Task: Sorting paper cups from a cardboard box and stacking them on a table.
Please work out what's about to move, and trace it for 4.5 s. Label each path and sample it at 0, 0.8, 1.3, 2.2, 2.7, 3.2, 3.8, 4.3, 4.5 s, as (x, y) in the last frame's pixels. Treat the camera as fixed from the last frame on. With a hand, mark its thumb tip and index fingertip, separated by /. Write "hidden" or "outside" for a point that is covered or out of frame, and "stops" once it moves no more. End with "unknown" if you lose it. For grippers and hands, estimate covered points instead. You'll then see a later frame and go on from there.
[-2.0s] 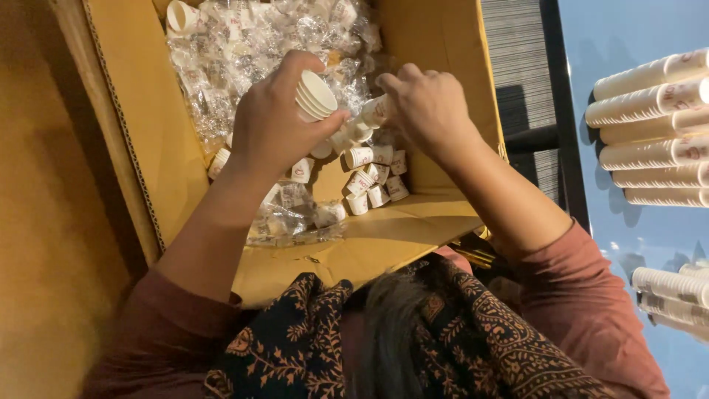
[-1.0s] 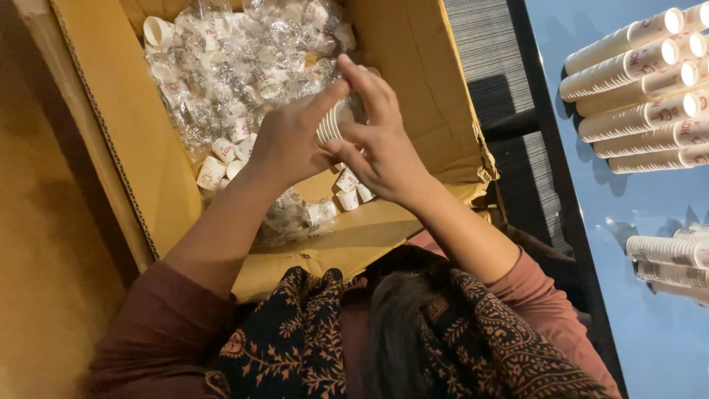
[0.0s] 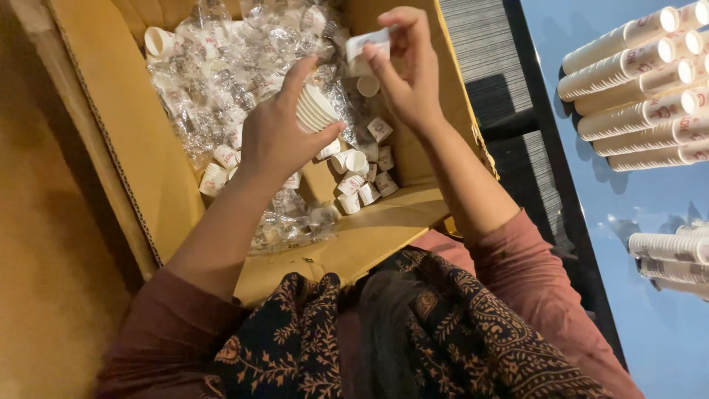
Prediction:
stack of nested white paper cups: (315, 111) (322, 109) (322, 107) (322, 119) (326, 123) (289, 81) (326, 99) (308, 79) (313, 94)
white printed paper cup: (368, 85) (360, 72) hidden hidden hidden hidden hidden hidden hidden
left hand: (344, 127)/(318, 65) (347, 129)/(329, 74) (346, 129)/(332, 81) (341, 147)/(345, 84) (345, 144)/(342, 83) (316, 109)/(296, 40) (347, 123)/(331, 48) (336, 106)/(304, 8) (329, 122)/(316, 42)
right hand: (353, 65)/(362, 38) (360, 96)/(367, 94) (365, 85)/(367, 64) (331, 98)/(322, 68) (353, 79)/(356, 75) (305, 50)/(300, 35) (304, 108)/(294, 98) (334, 45)/(324, 26) (323, 70)/(300, 59)

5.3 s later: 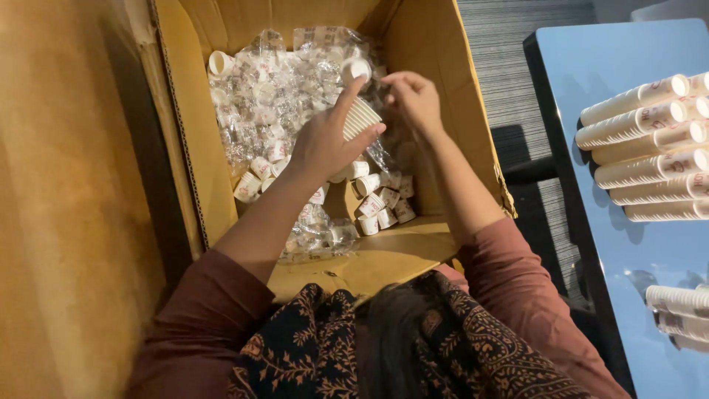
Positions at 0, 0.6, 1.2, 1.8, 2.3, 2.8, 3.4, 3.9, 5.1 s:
stack of nested white paper cups: (359, 120) (344, 100) (354, 116) (355, 133) (367, 135) (353, 116) (357, 125) (367, 126) (349, 122)
white printed paper cup: (357, 72) (304, 46) stops
white printed paper cup: hidden hidden hidden hidden hidden (431, 71) (371, 103) hidden hidden
left hand: (380, 130)/(362, 78) (351, 100)/(333, 56) (373, 120)/(355, 70) (376, 149)/(374, 100) (381, 150)/(374, 101) (371, 127)/(357, 79) (373, 145)/(366, 80) (388, 136)/(372, 92) (368, 134)/(353, 91)
right hand: (385, 92)/(380, 83) (334, 179)/(330, 170) (395, 84)/(392, 71) (389, 98)/(372, 117) (346, 158)/(343, 134) (431, 88)/(436, 68) (381, 105)/(369, 97) (373, 184)/(371, 184) (391, 145)/(403, 121)

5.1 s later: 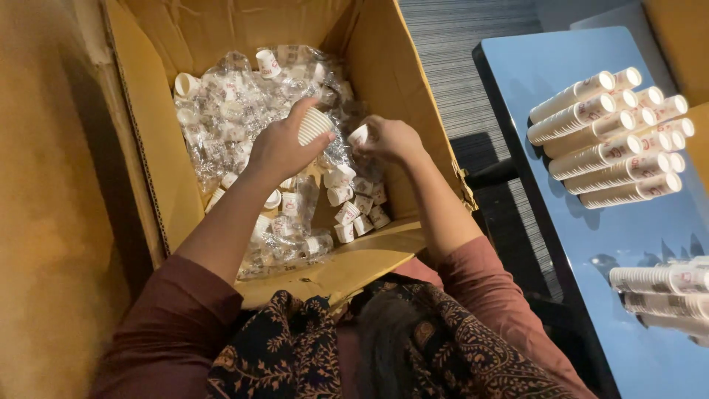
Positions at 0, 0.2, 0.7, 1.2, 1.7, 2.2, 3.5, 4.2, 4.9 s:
stack of nested white paper cups: (314, 127) (318, 128) (326, 137) (327, 140) (336, 139) (327, 137) (328, 137) (332, 127) (313, 103)
white printed paper cup: (360, 137) (361, 121) (359, 103) hidden hidden hidden hidden hidden hidden
left hand: (332, 137)/(316, 98) (333, 140)/(316, 100) (342, 153)/(334, 96) (341, 155)/(338, 104) (347, 157)/(339, 107) (336, 159)/(331, 99) (334, 162)/(326, 99) (339, 150)/(330, 93) (332, 126)/(308, 62)
right hand: (358, 150)/(368, 128) (364, 125)/(372, 128) (363, 113)/(366, 112) (351, 108)/(342, 131) (348, 166)/(340, 155) (346, 117)/(346, 132) (349, 90)/(348, 110) (345, 187)/(351, 175) (295, 145)/(292, 132)

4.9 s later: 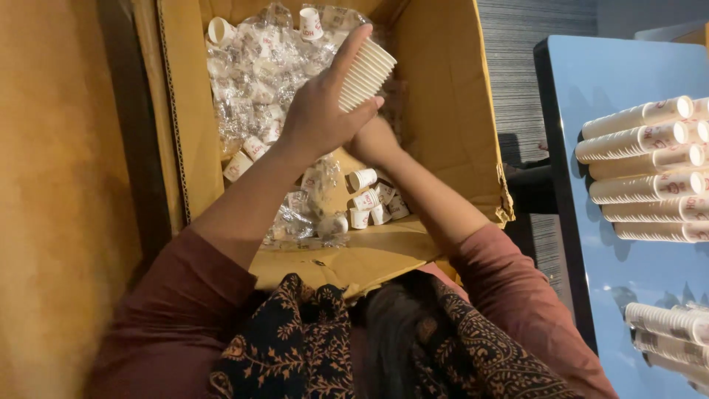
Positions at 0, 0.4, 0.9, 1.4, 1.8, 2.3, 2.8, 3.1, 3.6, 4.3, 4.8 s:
stack of nested white paper cups: (363, 76) (373, 82) (375, 85) (379, 85) (365, 77) (377, 90) (379, 98) (383, 114) (391, 123) (388, 128) (367, 129)
white printed paper cup: hidden hidden hidden hidden (389, 129) (415, 121) (432, 102) (423, 103) (417, 113) hidden hidden
left hand: (378, 106)/(367, 29) (384, 107)/(375, 32) (385, 109)/(379, 35) (389, 113)/(386, 41) (374, 104)/(371, 32) (383, 116)/(389, 48) (380, 124)/(390, 57) (382, 142)/(402, 80) (384, 154)/(411, 97) (380, 156)/(411, 100) (357, 151)/(379, 99)
right hand: (329, 118)/(328, 103) (312, 116)/(297, 116) (305, 129)/(295, 125) (310, 137)/(311, 119) (379, 143)/(394, 109) (412, 136)/(429, 102) (432, 111)/(430, 112) (439, 106)/(429, 111) (414, 131)/(409, 128) (415, 124)/(397, 120) (375, 108)/(371, 94)

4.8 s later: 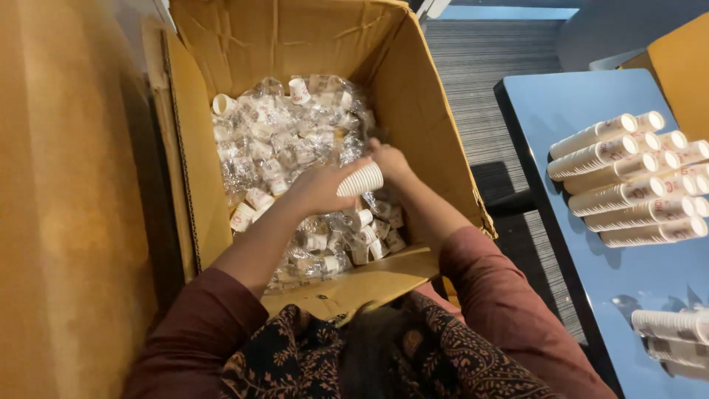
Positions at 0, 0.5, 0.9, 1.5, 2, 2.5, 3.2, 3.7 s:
stack of nested white paper cups: (359, 180) (344, 142) (360, 153) (349, 155) (348, 156) (358, 146) (390, 111) (381, 120)
white printed paper cup: hidden hidden hidden (399, 112) (362, 138) hidden hidden hidden
left hand: (352, 200)/(365, 153) (346, 171)/(342, 119) (358, 179)/(359, 125) (350, 181)/(353, 124) (354, 186)/(345, 124) (338, 143)/(330, 107) (295, 102)/(301, 93) (299, 103)/(297, 87)
right hand: (367, 160)/(362, 149) (337, 239)/(328, 217) (321, 259)/(312, 246) (401, 115)/(405, 118) (354, 129)/(360, 136) (360, 126)/(356, 118) (381, 116)/(397, 87) (371, 128)/(386, 96)

